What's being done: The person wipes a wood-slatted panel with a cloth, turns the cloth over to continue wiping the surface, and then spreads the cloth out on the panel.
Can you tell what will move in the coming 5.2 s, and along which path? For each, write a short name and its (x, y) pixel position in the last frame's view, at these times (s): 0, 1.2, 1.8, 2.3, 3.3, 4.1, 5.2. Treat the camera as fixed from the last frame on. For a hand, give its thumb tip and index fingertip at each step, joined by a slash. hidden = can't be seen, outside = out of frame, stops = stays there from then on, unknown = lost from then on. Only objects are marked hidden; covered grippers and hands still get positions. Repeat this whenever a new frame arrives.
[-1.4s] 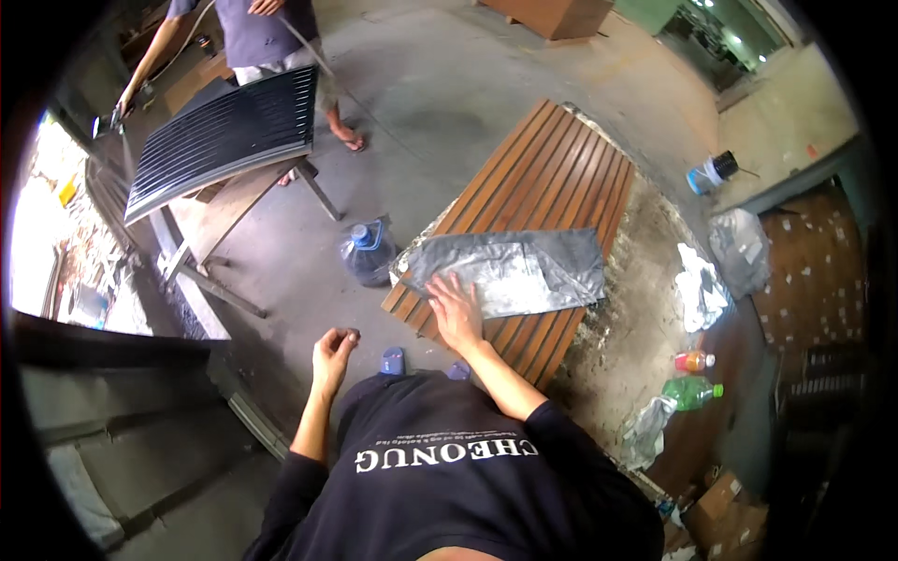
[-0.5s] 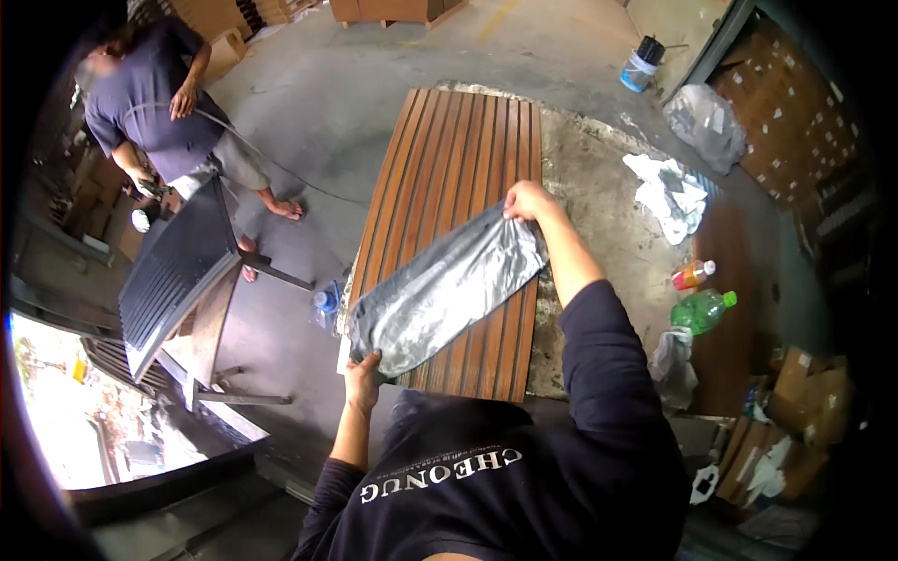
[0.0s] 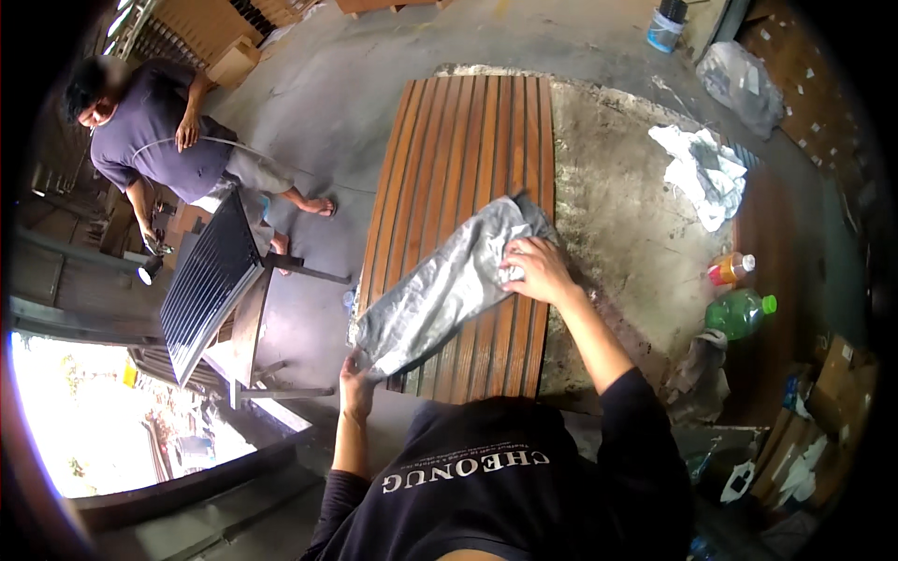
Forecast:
grey wiping cloth: (449, 289) (480, 258) (514, 249) (497, 243) (450, 312) (450, 140) (475, 140)
brown wood-slatted panel: (463, 210) (463, 210) (458, 215) (450, 225) (469, 220) (474, 214) (478, 216)
left hand: (370, 362)/(363, 345) (371, 277)/(372, 276) (395, 270)/(375, 250) (372, 279)/(362, 277) (392, 300)/(379, 275) (384, 310)/(378, 285) (398, 185)/(406, 204)
right hand: (508, 282)/(505, 261) (428, 296)/(422, 296) (468, 292)/(490, 234) (491, 302)/(456, 251) (421, 335)/(432, 287) (423, 145)/(436, 118) (442, 139)/(454, 115)

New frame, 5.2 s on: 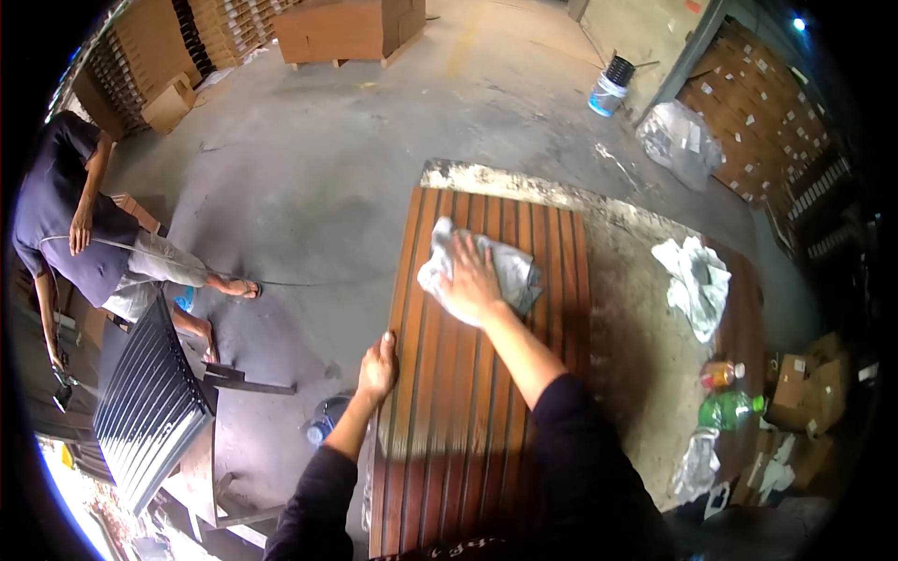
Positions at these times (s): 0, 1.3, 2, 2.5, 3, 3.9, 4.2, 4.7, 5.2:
grey wiping cloth: (480, 273) (473, 255) (489, 254) (500, 230) (510, 234) (520, 268) (521, 230) (539, 301) (544, 247)
right hand: (439, 271)/(451, 237) (434, 251)/(447, 222) (448, 250)/(467, 218) (461, 218)/(484, 191) (474, 215)/(499, 192) (481, 267)/(501, 234) (483, 213)/(507, 189) (502, 302)/(526, 266) (510, 240)/(537, 214)

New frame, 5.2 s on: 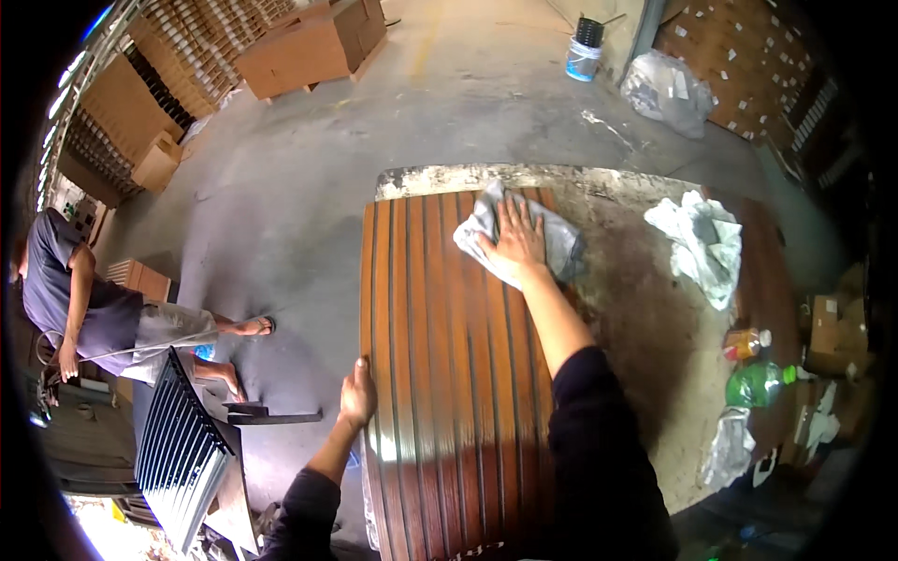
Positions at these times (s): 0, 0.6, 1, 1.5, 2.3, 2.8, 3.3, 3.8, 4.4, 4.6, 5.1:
grey wiping cloth: (519, 234) (535, 214) (551, 306) (556, 235) (489, 511) (476, 505) (442, 544) (563, 539) (547, 514) (562, 452) (518, 521)
brown wood-slatted panel: (463, 358) (464, 359) (469, 363) (471, 371) (461, 436) (451, 454) (461, 455) (464, 468) (476, 447) (480, 444) (483, 423)
left hand: (361, 359)/(368, 361) (358, 364)/(371, 381) (359, 354)/(371, 376) (370, 372)/(363, 362) (395, 527)/(368, 508) (396, 500)/(380, 480) (394, 452)/(377, 437) (389, 456)/(371, 440) (379, 450)/(360, 433) (384, 445)/(368, 429) (371, 432)/(372, 431)
right hand: (478, 234)/(506, 199) (496, 208)/(517, 179) (513, 315)/(528, 272) (524, 228)/(543, 199) (468, 526)/(464, 493) (460, 522)/(448, 491) outside/(397, 554) outside/(534, 547) (528, 537)/(526, 505) (532, 460)/(540, 427) (496, 522)/(495, 522)

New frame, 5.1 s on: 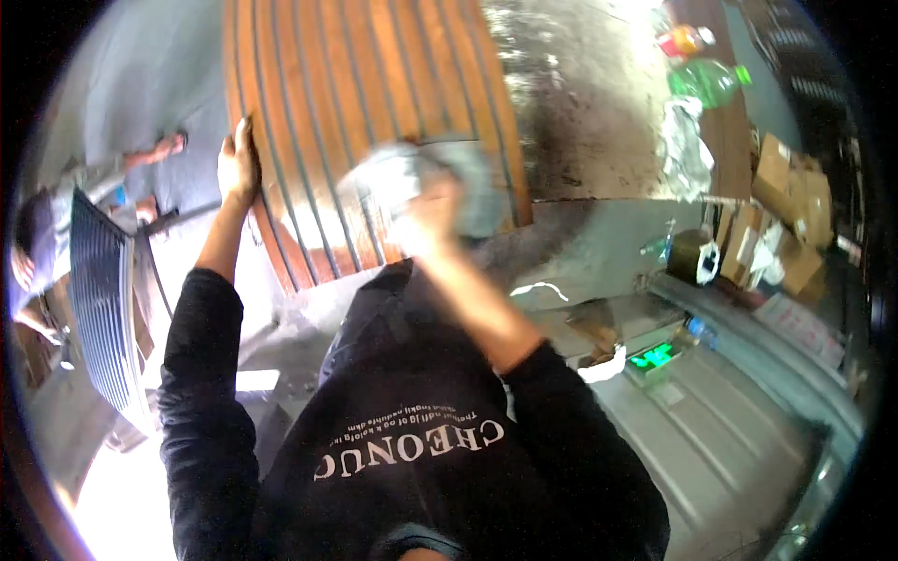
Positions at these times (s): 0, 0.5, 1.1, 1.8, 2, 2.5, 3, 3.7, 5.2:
grey wiping cloth: (424, 189) (510, 157) (401, 8) outside outside (396, 255) (387, 199) (336, 177) (273, 77)
brown wood-slatted panel: (368, 91) (354, 87) (348, 65) (328, 30) (320, 19) (324, 51) (327, 80) (314, 42) (340, 78)
left hand: (241, 119)/(249, 136) (237, 130)/(248, 149) (249, 147)/(249, 156) (242, 154)/(246, 164) (245, 138)/(251, 160) (240, 88)/(257, 102) (235, 77)/(262, 101) (243, 79)/(265, 99) (287, 170)/(261, 148)
right hand: (396, 194)/(396, 196) (543, 149)/(540, 143) outside/(417, 3) outside outside (411, 237)/(393, 240) (394, 101)/(381, 98) (353, 154)/(341, 150) (281, 41)/(275, 48)

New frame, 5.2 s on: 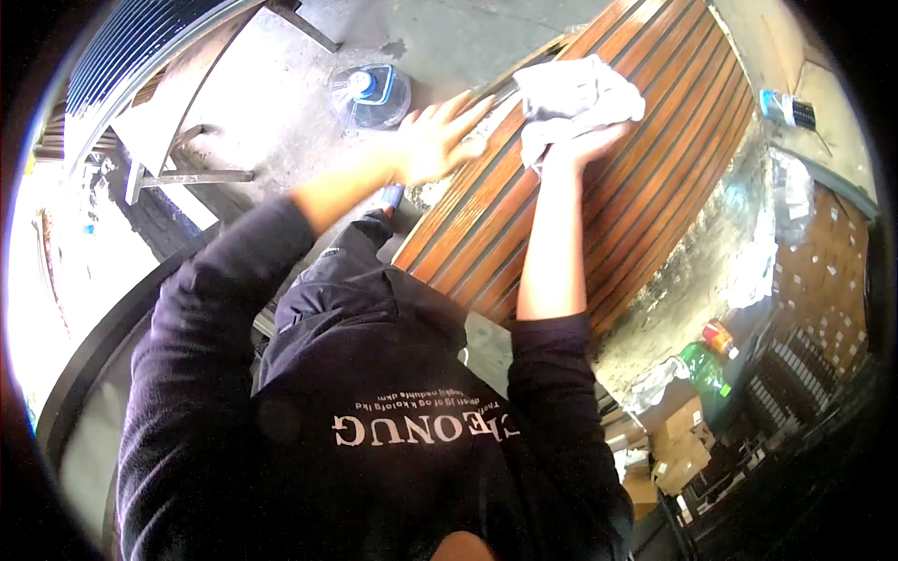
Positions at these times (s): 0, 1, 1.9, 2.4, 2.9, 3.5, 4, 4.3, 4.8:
grey wiping cloth: (575, 102) (471, 211) outside (526, 65) (496, 222) (513, 251) (594, 279) (571, 244) (589, 240)
brown wood-slatted panel: (603, 182) (603, 182) (660, 75) (637, 115) (637, 115) (637, 115) (581, 128) (592, 138) (602, 145)
left hand: (482, 156)/(476, 101) (405, 126)/(403, 126) (470, 161)/(439, 115) (490, 150)/(462, 105) (526, 203)/(546, 144) (533, 302)/(583, 265) (414, 168)/(389, 173) (421, 178)/(410, 182) (436, 186)/(425, 190)
right hand: (627, 115)/(600, 86) (506, 210)/(478, 188) outside (568, 57)/(544, 53) (540, 199)/(510, 164) (538, 229)/(541, 205) (565, 259)/(587, 235) (513, 222)/(526, 200) (539, 197)/(555, 188)

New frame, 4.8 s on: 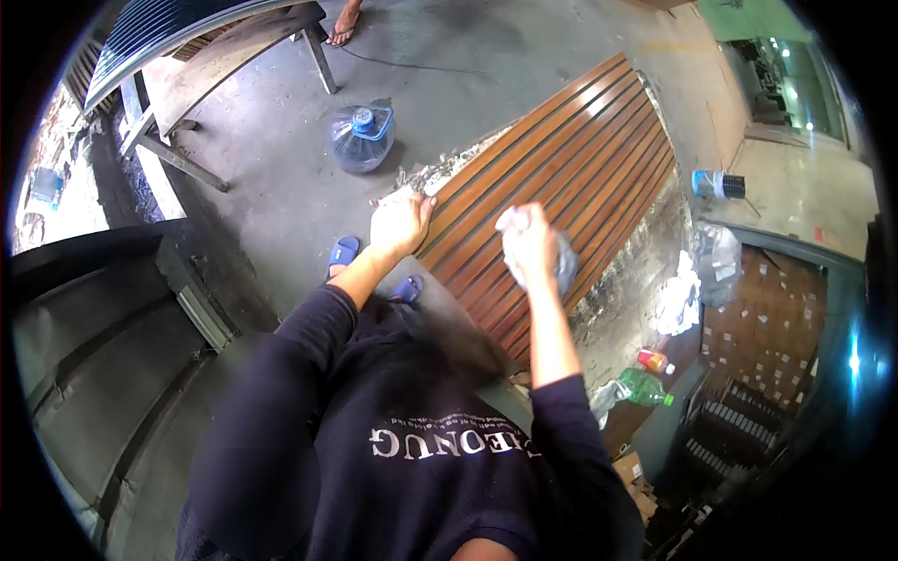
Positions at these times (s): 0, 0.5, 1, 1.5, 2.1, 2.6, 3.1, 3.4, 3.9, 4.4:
grey wiping cloth: (544, 255) (500, 270) (473, 295) (504, 239) (479, 272) (500, 322) (488, 253) (467, 251) (495, 233) (466, 259)
left hand: (433, 198)/(419, 205) (427, 205)/(413, 213) (427, 200)/(412, 209) (435, 202)/(423, 213) (426, 203)/(419, 220) (431, 193)/(412, 225) (436, 197)/(420, 221) (431, 201)/(421, 214) (446, 202)/(431, 214) (428, 207)/(417, 218)
right hand: (508, 219)/(520, 215) (457, 240)/(469, 236) (418, 278)/(431, 265) (466, 208)/(479, 200) (426, 250)/(443, 238) (476, 285)/(497, 281) (440, 222)/(447, 209) (423, 237)/(433, 221) (453, 211)/(460, 200) (406, 254)/(419, 238)

